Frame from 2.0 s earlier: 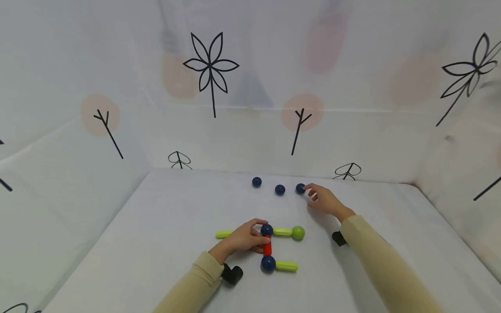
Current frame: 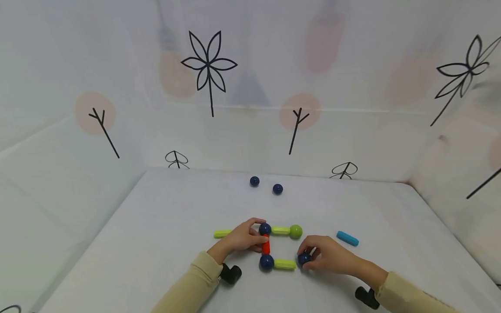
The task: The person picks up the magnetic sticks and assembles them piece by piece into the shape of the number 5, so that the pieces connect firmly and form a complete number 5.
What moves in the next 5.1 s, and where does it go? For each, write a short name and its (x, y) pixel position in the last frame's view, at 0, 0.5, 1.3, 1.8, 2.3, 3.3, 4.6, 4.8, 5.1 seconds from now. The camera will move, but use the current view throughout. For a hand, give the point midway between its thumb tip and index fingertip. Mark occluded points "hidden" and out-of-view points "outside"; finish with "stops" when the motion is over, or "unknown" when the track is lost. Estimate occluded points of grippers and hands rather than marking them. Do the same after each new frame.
light blue magnetic stick: (348, 238) (348, 238) (348, 237) (343, 245) (326, 261) (303, 275) stops
joined red and green sticks with balls: (274, 246) (274, 246) (274, 239) stops
left hand: (274, 232) (274, 232) (274, 225) (274, 224) (274, 224) (267, 219) (264, 179) (264, 183) (262, 188)
right hand: (308, 261) (320, 253) (352, 239) (347, 245) (328, 259) (306, 261) stops

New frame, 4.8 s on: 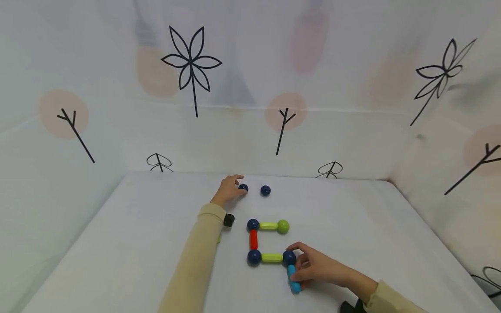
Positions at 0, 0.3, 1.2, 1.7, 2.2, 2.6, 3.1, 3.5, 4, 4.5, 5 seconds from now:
dark blue magnetic ball: (243, 189) (240, 188) (266, 248) (279, 286) (289, 300) (293, 298) stops
lime green magnetic stick: (209, 242) (209, 242) (209, 242) (209, 242) (209, 242) (209, 242) (209, 242) (210, 241) (212, 241) (241, 256) (271, 291)
left hand: (251, 185) (250, 189) (276, 250) (287, 288) (298, 303) (298, 297) (268, 258) (243, 239) (218, 242) (245, 258) (276, 290)

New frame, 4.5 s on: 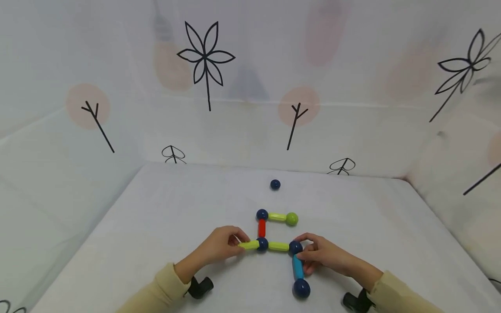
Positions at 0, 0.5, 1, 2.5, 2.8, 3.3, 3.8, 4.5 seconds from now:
lime green magnetic stick: (249, 245) (277, 280) (283, 287) stops
dark blue magnetic ball: (275, 184) (275, 184) (275, 184) (266, 193) (258, 195) (251, 209) (248, 228) hidden
left hand: (254, 248) (282, 281) (288, 278) (280, 197) (272, 196) (263, 209) (260, 230) unknown

